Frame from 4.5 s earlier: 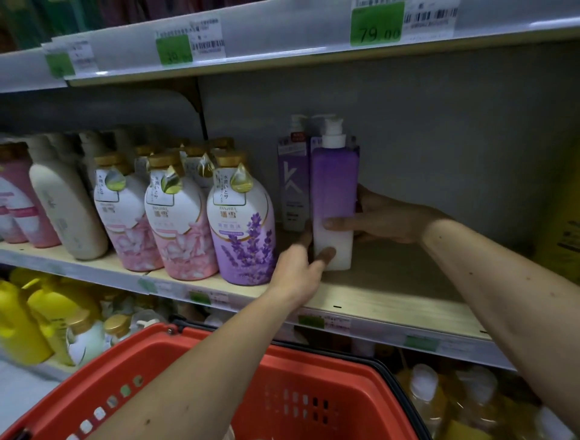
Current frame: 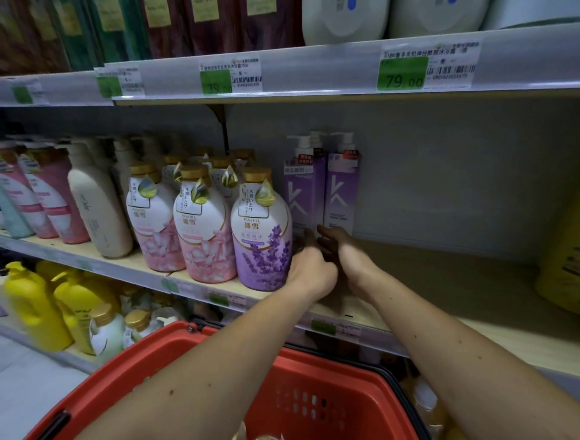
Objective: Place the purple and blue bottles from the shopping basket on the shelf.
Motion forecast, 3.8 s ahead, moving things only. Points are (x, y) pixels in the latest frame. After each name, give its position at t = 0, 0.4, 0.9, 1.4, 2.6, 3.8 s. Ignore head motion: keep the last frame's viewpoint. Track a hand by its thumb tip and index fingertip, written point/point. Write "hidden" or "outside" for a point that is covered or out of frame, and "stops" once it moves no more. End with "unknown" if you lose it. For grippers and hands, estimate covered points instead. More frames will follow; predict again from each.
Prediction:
purple pump bottle: hidden hidden outside outside (304, 344) (341, 212)
left hand: (322, 260)/(319, 261) (302, 294)/(307, 257) outside outside (310, 290)/(287, 253) (328, 224)/(329, 209)
right hand: (323, 227)/(313, 229) (338, 266)/(318, 266) outside outside (306, 373)/(293, 331) (333, 233)/(337, 210)

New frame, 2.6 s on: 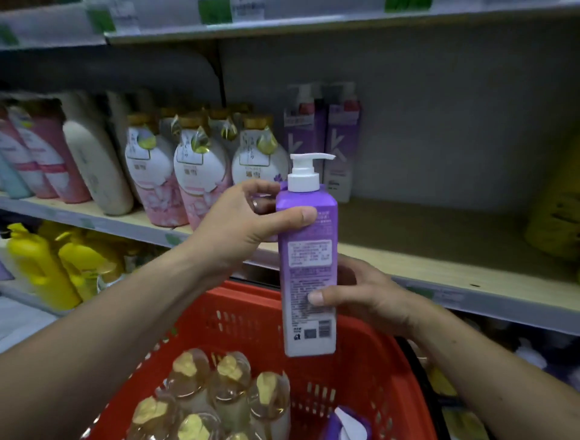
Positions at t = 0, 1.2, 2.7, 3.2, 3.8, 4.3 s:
purple pump bottle: (308, 268) (341, 163) (348, 167) (339, 165) (336, 160) (332, 158)
left hand: (314, 221)/(290, 194) (329, 176)/(330, 161) (368, 192)/(330, 174) (361, 196)/(321, 177) (339, 208)/(313, 172) (338, 197)/(304, 167)
right hand: (309, 300)/(296, 268) (334, 183)/(338, 162) (354, 216)/(342, 187) (351, 213)/(346, 189) (343, 206)/(361, 170) (336, 210)/(352, 172)

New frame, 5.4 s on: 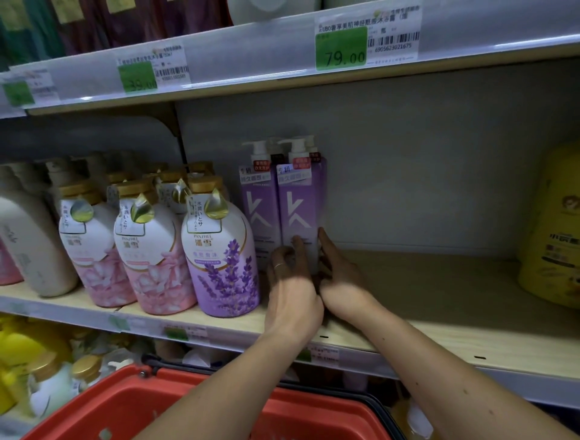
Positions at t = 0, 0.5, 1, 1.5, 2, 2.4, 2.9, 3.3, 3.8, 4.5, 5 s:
purple pump bottle: hidden hidden hidden hidden outside outside outside outside outside (281, 323) (307, 243)
left hand: (307, 288)/(295, 234) (311, 292)/(305, 234) (316, 299)/(309, 240) (315, 281)/(308, 235) (260, 384)/(277, 341) outside outside outside outside outside/(298, 366) (333, 335)/(311, 292)
right hand: (323, 277)/(321, 226) (323, 271)/(317, 224) (324, 252)/(316, 226) (318, 247)/(315, 231) (334, 363)/(307, 347) outside outside outside (293, 418)/(296, 386) (278, 250)/(280, 256) (336, 172)/(301, 212)

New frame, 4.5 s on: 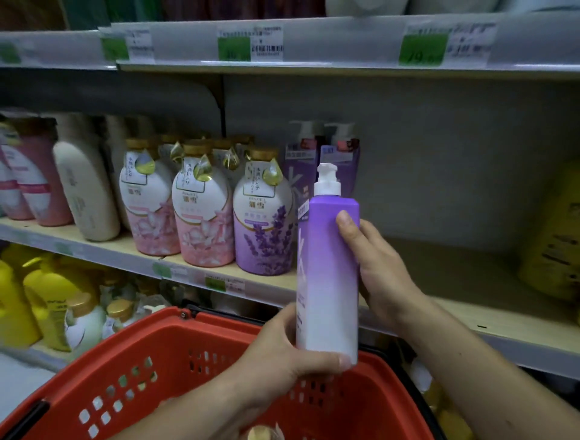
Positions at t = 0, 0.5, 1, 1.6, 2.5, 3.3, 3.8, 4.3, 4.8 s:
purple pump bottle: (327, 277) (355, 214) (334, 215) (323, 210) (326, 201) stops
left hand: (347, 370)/(332, 316) (369, 291)/(350, 257) (356, 280)/(334, 256) (340, 264)/(308, 257) (324, 254)/(312, 250) (322, 269)/(321, 236) (321, 274)/(318, 230) (325, 269)/(321, 220) (320, 291)/(317, 238)
right hand: (337, 214)/(327, 223) (392, 155)/(349, 188) (362, 162)/(326, 198) (308, 209)/(334, 176) (314, 225)/(349, 188) (334, 237)/(321, 245) (340, 236)/(324, 235) (343, 236)/(326, 228) (353, 232)/(344, 233)

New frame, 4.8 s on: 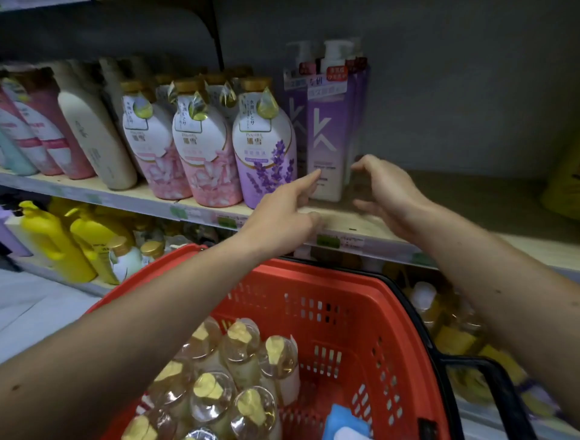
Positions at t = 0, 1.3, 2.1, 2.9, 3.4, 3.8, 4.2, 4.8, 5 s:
blue pump bottle: (346, 425) outside (309, 371) (279, 255) (358, 199) (402, 149) (382, 151) (409, 158) (394, 151)
left hand: (318, 222)/(317, 173) (287, 411)/(303, 397) (299, 351)/(317, 388) (244, 272)/(299, 310) (319, 214)/(363, 265) (371, 161)/(383, 193) (390, 181)/(369, 183) (417, 212)/(381, 193) (420, 204)/(366, 192)
right hand: (354, 164)/(347, 167) outside/(330, 436) (320, 368)/(313, 323) (279, 183)/(282, 158) (333, 159)/(339, 157) (384, 118)/(387, 133) (365, 130)/(373, 122) (437, 130)/(401, 135) (430, 119)/(400, 141)

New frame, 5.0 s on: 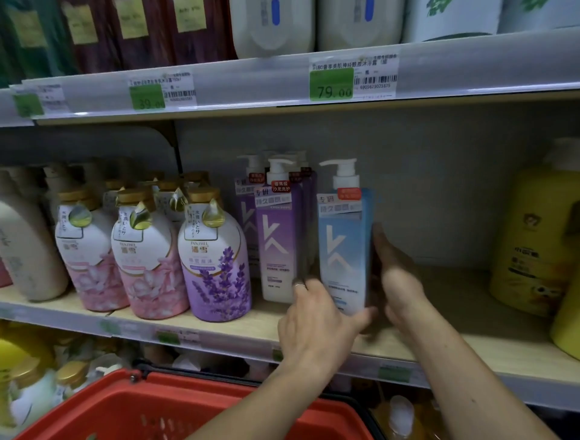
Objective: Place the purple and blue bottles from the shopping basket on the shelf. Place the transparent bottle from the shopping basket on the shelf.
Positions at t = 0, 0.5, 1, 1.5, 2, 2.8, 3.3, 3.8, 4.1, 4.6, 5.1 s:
blue pump bottle: (344, 252) (344, 252) (333, 248) (325, 234) (323, 231) (324, 235) (322, 232) (322, 231) (324, 245) stops
left hand: (377, 308)/(323, 293) (364, 312)/(320, 290) (314, 295)/(315, 287) (326, 305)/(329, 302) (315, 311)/(325, 297) (326, 303)/(314, 276) (327, 308)/(320, 282) (326, 314)/(316, 279) (301, 318)/(300, 282) outside outside
right hand: (371, 224)/(349, 241) (368, 243)/(340, 274) (322, 263)/(359, 228) (314, 252)/(343, 225) (314, 258)/(342, 231) (344, 245)/(328, 277) (321, 268)/(335, 255) (321, 276)/(322, 287) (322, 273)/(336, 257) outside outside

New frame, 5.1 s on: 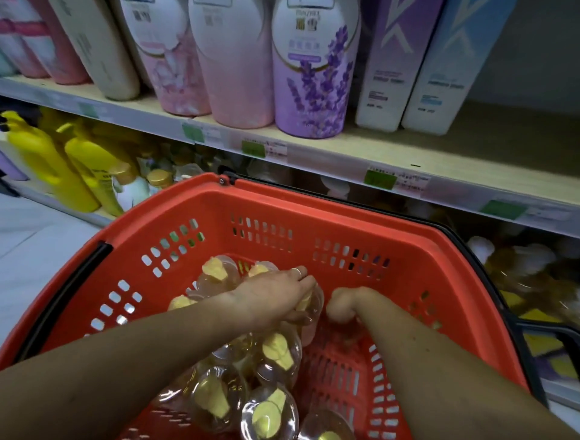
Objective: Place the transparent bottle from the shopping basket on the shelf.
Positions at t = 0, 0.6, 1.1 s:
transparent bottle with yellow pump: (307, 310) (311, 307) (307, 266)
left hand: (304, 314)/(306, 289) (309, 292)/(313, 271) (327, 211)/(298, 204)
right hand: (335, 318)/(336, 323) (310, 307)/(300, 325) (315, 257)/(301, 284)

